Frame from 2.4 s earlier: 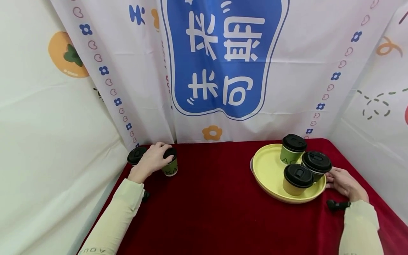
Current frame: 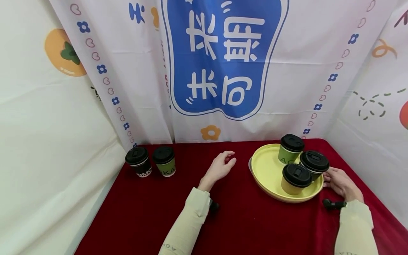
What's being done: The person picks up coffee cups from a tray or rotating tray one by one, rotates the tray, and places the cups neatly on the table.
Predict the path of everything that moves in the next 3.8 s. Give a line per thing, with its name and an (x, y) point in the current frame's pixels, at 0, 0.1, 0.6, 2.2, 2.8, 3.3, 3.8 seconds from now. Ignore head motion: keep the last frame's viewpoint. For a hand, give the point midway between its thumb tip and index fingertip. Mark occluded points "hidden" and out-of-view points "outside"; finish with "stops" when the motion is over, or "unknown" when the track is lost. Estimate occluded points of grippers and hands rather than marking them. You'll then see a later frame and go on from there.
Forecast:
left hand: (229, 156) (232, 156) (237, 159) (247, 163) stops

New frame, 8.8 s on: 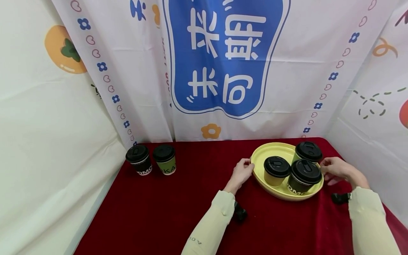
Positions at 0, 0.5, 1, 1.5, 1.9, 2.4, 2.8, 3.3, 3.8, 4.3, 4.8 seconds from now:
left hand: (247, 162) (247, 162) (247, 161) (247, 162) (247, 162) (247, 162) (248, 162) (248, 161) (257, 146) (274, 153) (276, 161)
right hand: (312, 170) (309, 162) (309, 163) (312, 169) (313, 166) unknown

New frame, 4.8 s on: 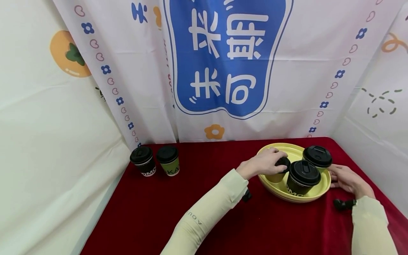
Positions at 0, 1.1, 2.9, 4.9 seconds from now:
brown coffee cup with black lid: (277, 169) (276, 166) (216, 163) (198, 163)
left hand: (281, 162) (277, 157) (216, 152) (198, 154)

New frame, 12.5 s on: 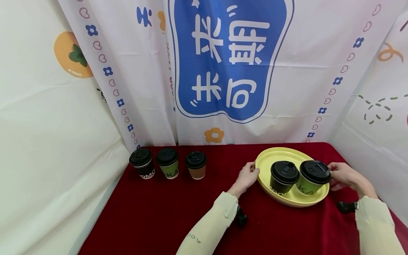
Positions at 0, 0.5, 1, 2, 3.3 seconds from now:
right hand: (319, 174) (320, 175) (313, 164) (314, 170) (317, 170)

